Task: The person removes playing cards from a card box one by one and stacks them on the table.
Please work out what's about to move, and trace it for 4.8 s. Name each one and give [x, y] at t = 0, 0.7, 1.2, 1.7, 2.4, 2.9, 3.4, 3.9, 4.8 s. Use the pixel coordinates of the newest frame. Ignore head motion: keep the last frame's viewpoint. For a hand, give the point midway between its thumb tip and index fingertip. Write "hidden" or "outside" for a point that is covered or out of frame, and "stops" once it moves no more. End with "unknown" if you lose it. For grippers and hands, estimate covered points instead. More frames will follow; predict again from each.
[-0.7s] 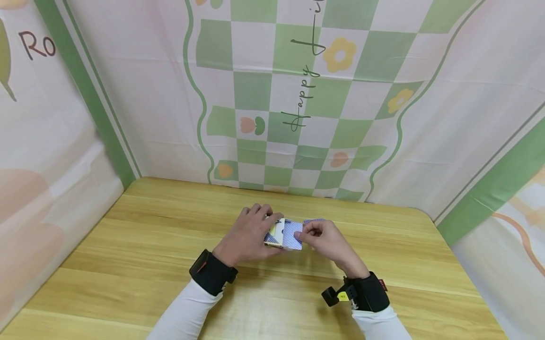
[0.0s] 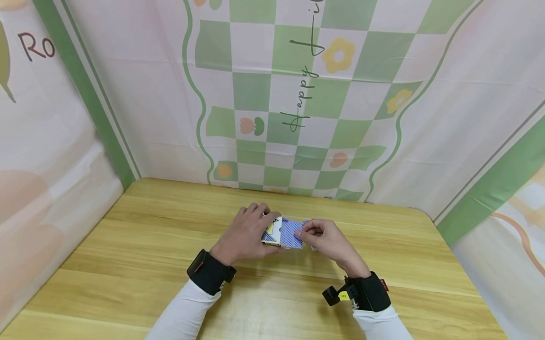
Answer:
blue-backed playing card: [291, 234] [291, 234] [291, 234] [293, 236] [294, 239] [296, 239] [299, 238] [310, 234] [322, 224]
right hand: [308, 236] [307, 235] [308, 228] [299, 244] [297, 247] [299, 248] [306, 245] [318, 239] [332, 227]

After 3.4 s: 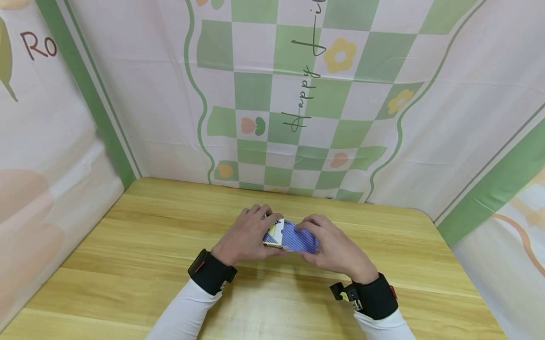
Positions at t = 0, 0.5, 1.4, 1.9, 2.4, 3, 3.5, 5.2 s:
blue-backed playing card: [300, 238] [311, 234] [322, 225] [320, 226] [319, 227] [318, 229] stops
right hand: [307, 245] [319, 239] [333, 227] [331, 229] [329, 229] [328, 233] stops

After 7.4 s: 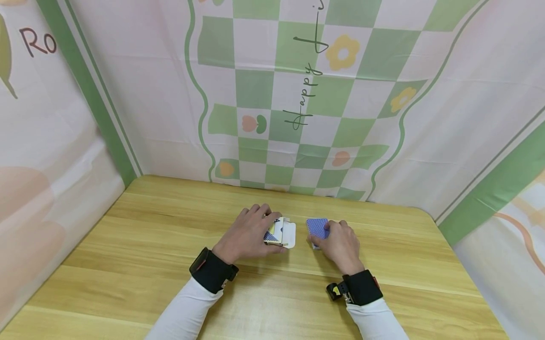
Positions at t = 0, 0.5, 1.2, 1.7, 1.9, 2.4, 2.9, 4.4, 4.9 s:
right hand: [328, 234] [328, 233] [315, 223] [301, 232] [299, 234] [298, 239] [298, 239] [299, 232] [299, 238]

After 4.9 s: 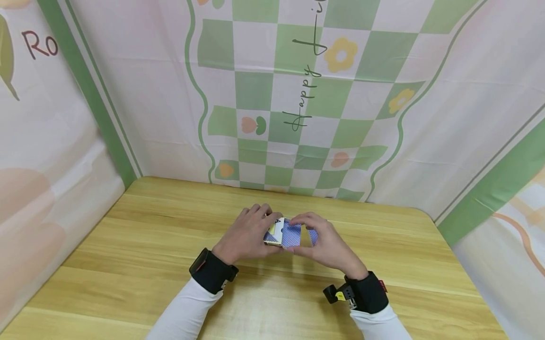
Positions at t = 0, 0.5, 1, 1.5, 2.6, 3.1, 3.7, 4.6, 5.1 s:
blue-backed playing card: [291, 234] [294, 235] [294, 236] [297, 236] [317, 218] [323, 214] [323, 219] [322, 223] [321, 226]
right hand: [298, 238] [302, 242] [300, 243] [305, 243] [328, 223] [331, 220] [331, 225] [330, 230] [330, 231]

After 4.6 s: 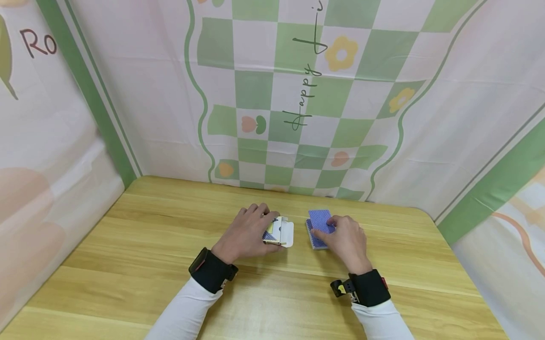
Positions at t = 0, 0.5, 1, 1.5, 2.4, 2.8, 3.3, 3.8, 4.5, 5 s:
right hand: [330, 229] [330, 230] [329, 233] [328, 234] [328, 236] [327, 236] [328, 237] [327, 237] [328, 231] [312, 225]

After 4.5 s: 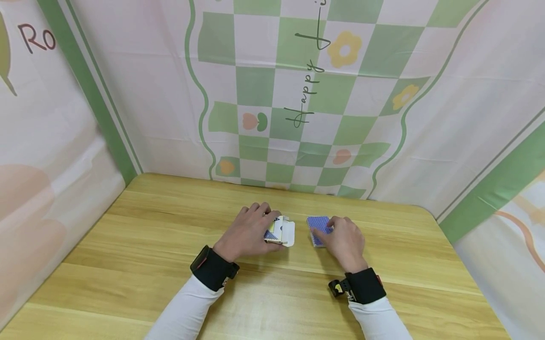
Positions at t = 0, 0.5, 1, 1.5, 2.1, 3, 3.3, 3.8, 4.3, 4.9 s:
right hand: [330, 230] [313, 223] [301, 231] [298, 236] [299, 239] [299, 239] [299, 238] [301, 232] [306, 227] [303, 236]

